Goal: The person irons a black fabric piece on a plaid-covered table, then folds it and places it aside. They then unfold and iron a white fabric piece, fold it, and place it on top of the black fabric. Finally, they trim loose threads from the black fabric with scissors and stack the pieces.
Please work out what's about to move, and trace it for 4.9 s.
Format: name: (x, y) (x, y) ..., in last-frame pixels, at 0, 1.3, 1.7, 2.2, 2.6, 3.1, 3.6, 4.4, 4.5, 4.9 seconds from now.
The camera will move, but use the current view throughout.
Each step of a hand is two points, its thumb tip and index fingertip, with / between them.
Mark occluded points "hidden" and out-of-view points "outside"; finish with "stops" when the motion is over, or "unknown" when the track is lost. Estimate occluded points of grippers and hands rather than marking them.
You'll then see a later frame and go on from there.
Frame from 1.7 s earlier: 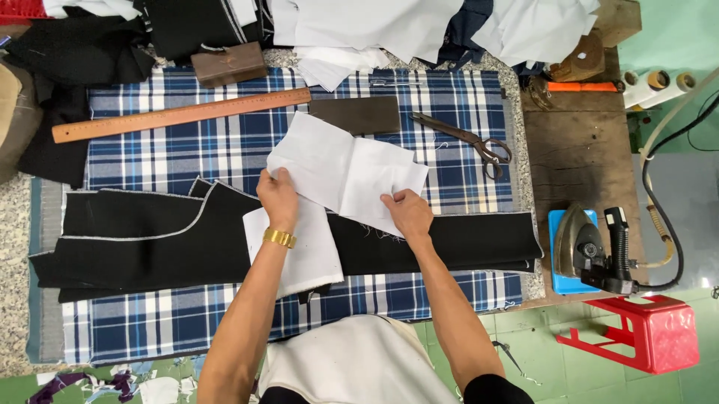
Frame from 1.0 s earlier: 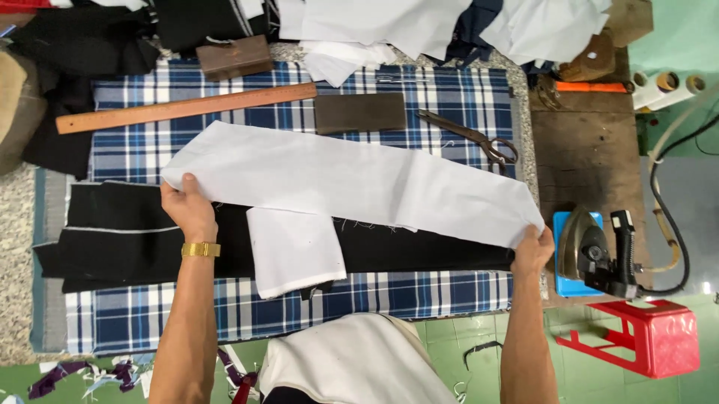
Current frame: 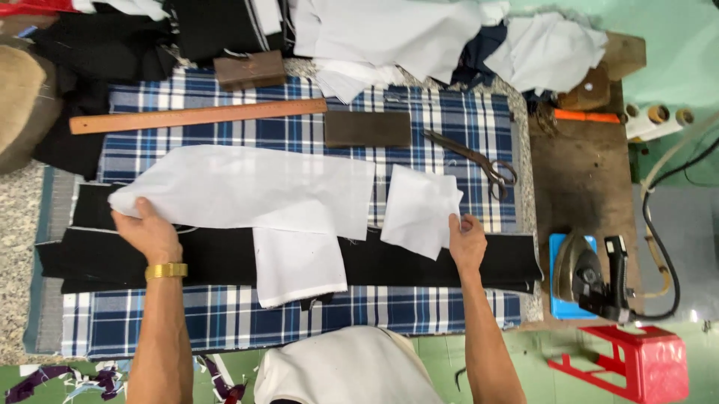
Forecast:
long white fabric strip: (256, 191) (265, 190) (268, 192) (263, 197) (264, 193) (318, 110) (351, 166) (348, 179) stops
white fabric scrap: (422, 210) (359, 34) stops
large tailor's scissors: (481, 160) (481, 160) (481, 160) (476, 138) (493, 155) stops
flat dark rectangular block: (367, 128) (367, 126) (371, 97) stops
left hand: (140, 200)/(130, 195) (164, 198)/(150, 193) (168, 201)/(152, 194) (162, 193)/(155, 190) (163, 178)/(146, 184) (184, 106)/(181, 102) (253, 178)/(238, 166) (293, 150)/(277, 125) (295, 148)/(279, 124) (296, 147)/(282, 119)
right hand: (451, 216)/(462, 218) (350, 174)/(358, 154) (368, 131)/(377, 109) (464, 158)/(486, 141) (349, 217)/(363, 222) (454, 127)/(463, 124) (441, 193)/(449, 188) (406, 168)/(426, 149) (406, 167)/(427, 146) (409, 165)/(431, 142)

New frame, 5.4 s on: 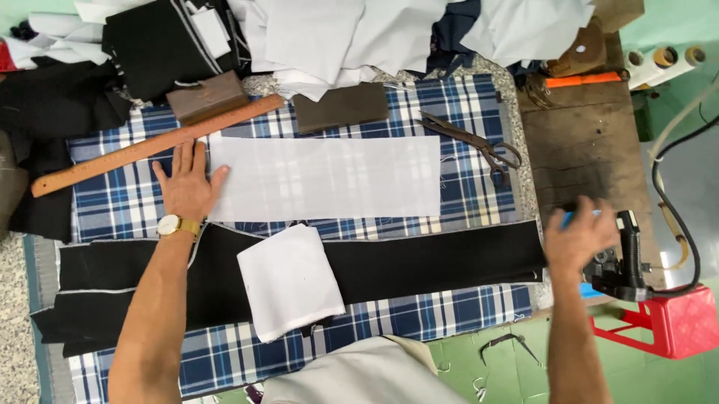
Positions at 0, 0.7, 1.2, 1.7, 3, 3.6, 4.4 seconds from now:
steam iron: (607, 265) (595, 253) (584, 276) (350, 203) (411, 180) (293, 197) (250, 200)
left hand: (225, 165)/(200, 143) (249, 240)/(240, 222) (263, 257)/(254, 238) (198, 300)/(182, 291) (199, 304)/(182, 291) stops
right hand: (559, 208)/(582, 197) (613, 235)/(618, 239) (598, 248)/(611, 259) (326, 180)/(356, 179) (400, 139)/(418, 158) (275, 174)/(307, 181) (215, 186)/(248, 183)

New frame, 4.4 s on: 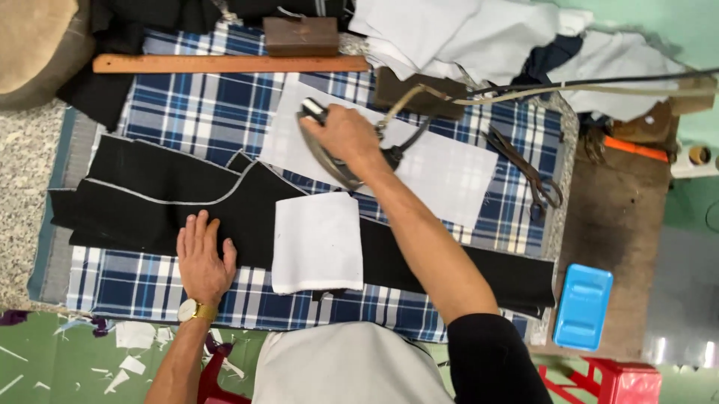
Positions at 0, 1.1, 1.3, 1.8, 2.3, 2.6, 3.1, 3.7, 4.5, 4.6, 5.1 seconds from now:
long white fabric strip: (404, 159) (404, 159) (404, 159) (404, 159) (404, 166) (434, 176) (457, 183) (444, 179) (468, 185) (461, 184) (477, 192)
steam iron: (335, 151) (589, 294) (620, 319) (589, 308) (597, 314) stops
left hand: (227, 239)/(216, 220) (221, 223)/(212, 213) (224, 191)/(210, 183) (268, 139)/(242, 143) (276, 144)/(280, 142) (397, 160)/(399, 151) (414, 172)/(405, 159) (374, 161)/(369, 159) (454, 181)/(437, 168) (437, 183)/(422, 167) (480, 187)/(460, 177)
right hand: (300, 126)/(325, 135) (603, 255)/(610, 296) (646, 284)/(645, 318) (616, 279)/(612, 314) (614, 289)/(612, 287) (521, 242)/(524, 237) (497, 197)/(500, 189) (538, 184)/(538, 183) (520, 225)/(528, 220) (506, 231)/(517, 222) (501, 239)/(520, 223)

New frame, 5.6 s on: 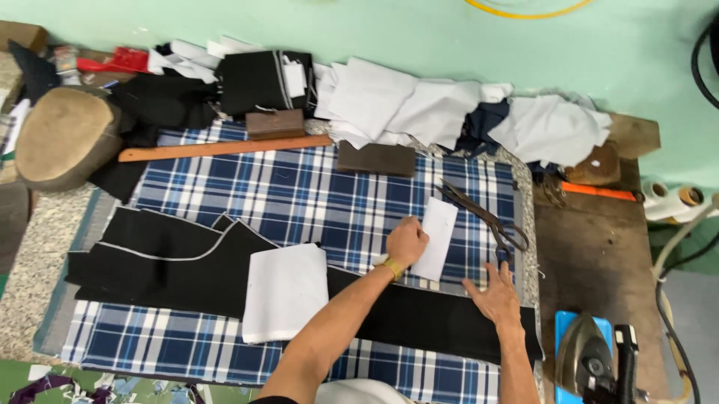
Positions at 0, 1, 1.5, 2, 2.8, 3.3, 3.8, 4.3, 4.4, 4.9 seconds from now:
long white fabric strip: (435, 238) (421, 248) (322, 288) (298, 281) stops
left hand: (428, 232)/(419, 230) (412, 244)/(415, 233) (313, 285)/(315, 269) (163, 305)/(155, 307) (148, 282)/(142, 294) (151, 278)/(143, 293) (148, 280)/(138, 294) (149, 278)/(139, 294) (148, 277)/(139, 293) (149, 280)/(143, 286)
right hand: (460, 279)/(486, 264) (458, 278)/(486, 265) (464, 280)/(486, 265) (494, 366)/(498, 362) (496, 331)/(506, 346) (405, 274)/(421, 283) (410, 303)/(413, 279) (504, 352)/(516, 356) (498, 345)/(518, 359) (507, 333)/(509, 348)

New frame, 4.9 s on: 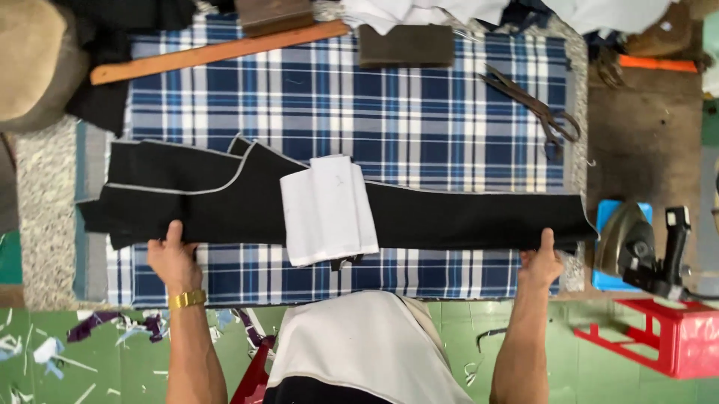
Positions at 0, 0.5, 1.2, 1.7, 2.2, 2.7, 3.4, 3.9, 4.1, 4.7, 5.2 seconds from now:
black trouser fabric panels: (263, 202) (264, 205) (244, 204) (246, 200) (245, 206) (245, 206) (243, 189) (244, 204) (244, 206) (247, 207) (238, 199)
left hand: (175, 222)/(170, 229) (177, 221)/(172, 228) (174, 220)/(170, 229) (169, 212)/(163, 218) (208, 227)/(197, 244) (348, 212)/(346, 203) (275, 207)/(265, 205) (147, 227)/(155, 241) (166, 210)/(161, 220) (139, 214)/(131, 215) (147, 218)/(143, 208)
right hand: (548, 232)/(546, 245) (548, 214)/(553, 228) (322, 240)/(320, 207) (406, 213)/(408, 207) (365, 194)/(368, 195) (466, 215)/(465, 212) (438, 210)/(430, 218) (440, 209)/(431, 218) (440, 209)/(431, 219) (440, 211)/(431, 218) (462, 166)/(466, 166)

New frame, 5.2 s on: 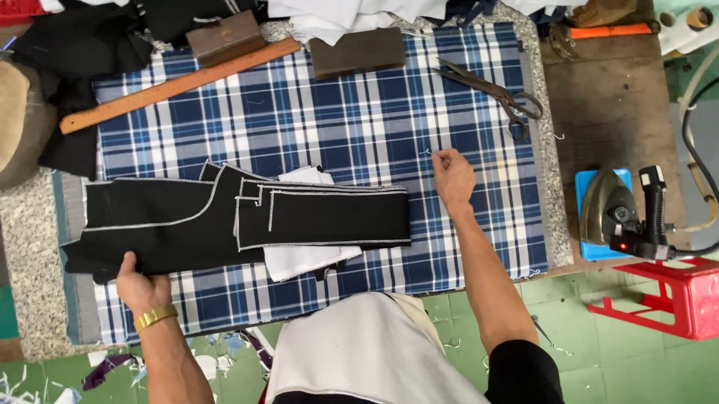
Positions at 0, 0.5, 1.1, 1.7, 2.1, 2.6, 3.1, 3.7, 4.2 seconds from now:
black trouser fabric panels: (225, 222) (238, 219) (302, 211) (303, 207) (315, 208) (308, 202) stops
large tailor's scissors: (497, 92) (497, 92) (497, 92) (497, 92) (497, 92) (496, 94) (495, 116) (442, 224) (381, 252)
left hand: (132, 253)/(128, 244) (194, 244)/(188, 232) (239, 238)/(219, 237) (244, 229)/(237, 228) (258, 239)/(242, 236) (281, 249)/(267, 230) (320, 208)/(316, 198) (338, 190)/(344, 191) (320, 188)/(325, 193)
right hand: (435, 156)/(439, 156) (460, 208)/(444, 218) (415, 204)/(409, 208) (382, 218)/(390, 198) (426, 193)/(432, 182) (514, 125)/(512, 110) (500, 158)/(505, 132) (458, 257)/(436, 251) (400, 273)/(377, 267)

